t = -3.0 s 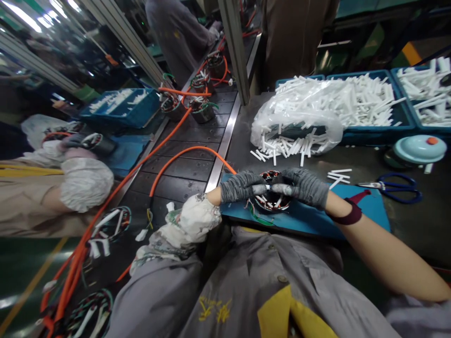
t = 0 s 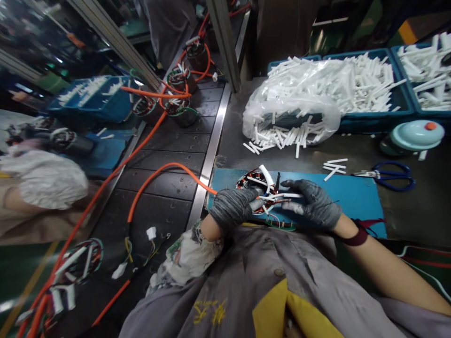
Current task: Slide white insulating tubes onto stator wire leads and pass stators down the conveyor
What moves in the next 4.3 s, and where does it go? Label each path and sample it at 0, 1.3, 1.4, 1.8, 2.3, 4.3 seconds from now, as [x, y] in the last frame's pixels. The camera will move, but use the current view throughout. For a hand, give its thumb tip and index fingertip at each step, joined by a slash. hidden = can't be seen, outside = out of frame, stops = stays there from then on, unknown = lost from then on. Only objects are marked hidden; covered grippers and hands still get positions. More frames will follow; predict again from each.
white insulating tube: hidden hidden hidden [309, 199] [285, 203] [282, 207]
left hand: [258, 204]/[258, 195] [272, 206]/[271, 194] [271, 205]/[271, 196] [270, 206]/[274, 196] [269, 206]/[275, 196] [256, 212]/[263, 192]
right hand: [283, 201]/[281, 191] [291, 160]/[293, 158] [293, 160]/[296, 159] [312, 203]/[307, 198] [299, 209]/[285, 202] [302, 195]/[282, 208]

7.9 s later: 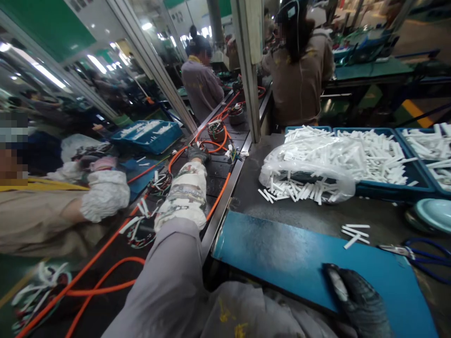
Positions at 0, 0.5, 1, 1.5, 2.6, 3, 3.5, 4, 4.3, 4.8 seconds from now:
wound stator with orange cable: hidden [220, 171] [255, 239] [283, 259] [280, 265] [279, 259] [289, 263] [285, 259] [274, 250] [274, 254]
right hand: [334, 280]/[326, 270] [332, 277]/[325, 265] [331, 274]/[327, 266] [311, 276]/[298, 259] [283, 258]/[284, 253] [283, 262]/[282, 248] [296, 251]/[291, 241] [302, 278]/[305, 259] [306, 239]/[304, 233] [293, 258]/[286, 251]

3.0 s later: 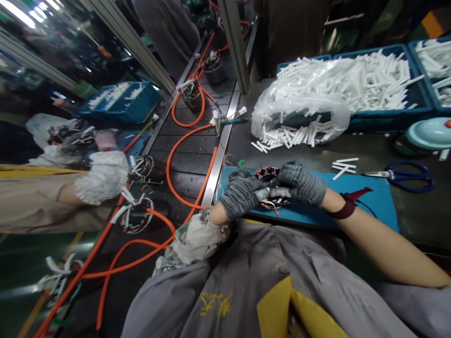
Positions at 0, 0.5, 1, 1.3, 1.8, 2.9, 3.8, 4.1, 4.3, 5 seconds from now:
wound stator with orange cable: [268, 187] [276, 188] [273, 188] [263, 182] stops
white insulating tube: hidden hidden hidden hidden hidden [302, 182] [281, 181] [280, 183] [286, 180] [285, 176]
left hand: [268, 192]/[268, 190] [275, 186]/[269, 185] [263, 213]/[262, 185] [269, 204]/[263, 172] [260, 205]/[264, 194] [261, 205]/[267, 191] [258, 205]/[268, 191] [263, 206]/[268, 188] [262, 204]/[264, 188] [263, 203]/[271, 194]
right hand: [274, 194]/[274, 186] [285, 183]/[282, 180] [291, 204]/[294, 192] [295, 175]/[294, 172] [282, 190]/[277, 189] [307, 183]/[303, 181] [285, 181]/[280, 179] [283, 168]/[276, 169] [289, 146]/[287, 146] unknown

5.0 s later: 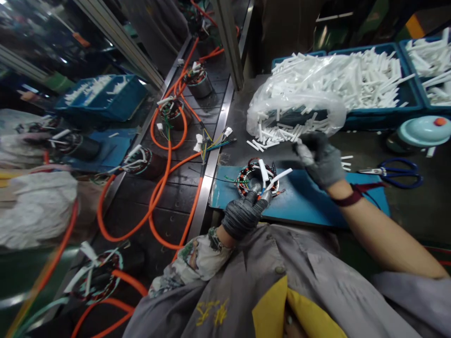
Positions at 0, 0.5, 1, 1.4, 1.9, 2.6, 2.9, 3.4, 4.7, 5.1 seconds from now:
white insulating tube: [282, 175] [282, 176] [282, 177] [284, 180] [283, 181] [283, 184] [284, 185] [283, 189] stops
white insulating tube: hidden [284, 191] [274, 202] [286, 201] [284, 200] [275, 209] [275, 207] [272, 211] [309, 162] [309, 162]
left hand: [260, 204]/[267, 193] [260, 205]/[267, 193] [261, 204]/[264, 194] [265, 204]/[263, 195] [263, 205]/[258, 187] [264, 207]/[264, 202] [266, 203]/[269, 204] [257, 198]/[259, 200] [263, 196]/[263, 197] [259, 207]/[260, 208]

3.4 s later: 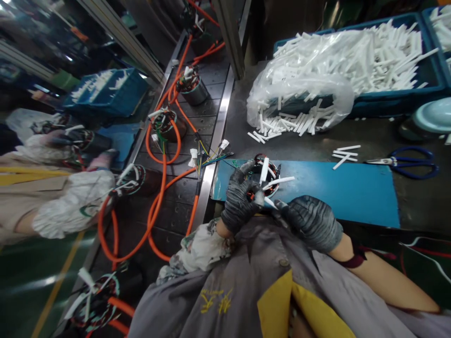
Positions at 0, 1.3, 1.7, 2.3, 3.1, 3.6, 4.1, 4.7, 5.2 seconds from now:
white insulating tube: [283, 180] [284, 179] [283, 180] [286, 184] [284, 173] [284, 165] [285, 166] [284, 162] [284, 162]
white insulating tube: [271, 202] [311, 152] [311, 152] [311, 152] [311, 152] [311, 152] [311, 152] [307, 151] [298, 184]
left hand: [256, 190]/[258, 192] [263, 188]/[263, 188] [259, 198]/[259, 199] [289, 213]/[283, 200] [269, 199]/[263, 190] [272, 192]/[266, 186] [271, 192]/[263, 189] [278, 192]/[265, 179] [276, 194]/[267, 180]
right hand: [283, 210]/[274, 205] [273, 207]/[273, 206] [279, 200]/[277, 197] [282, 208]/[273, 200] [278, 206]/[269, 191] [273, 190]/[267, 182] [275, 201]/[280, 204] [302, 151]/[308, 149] [301, 185]/[295, 181]

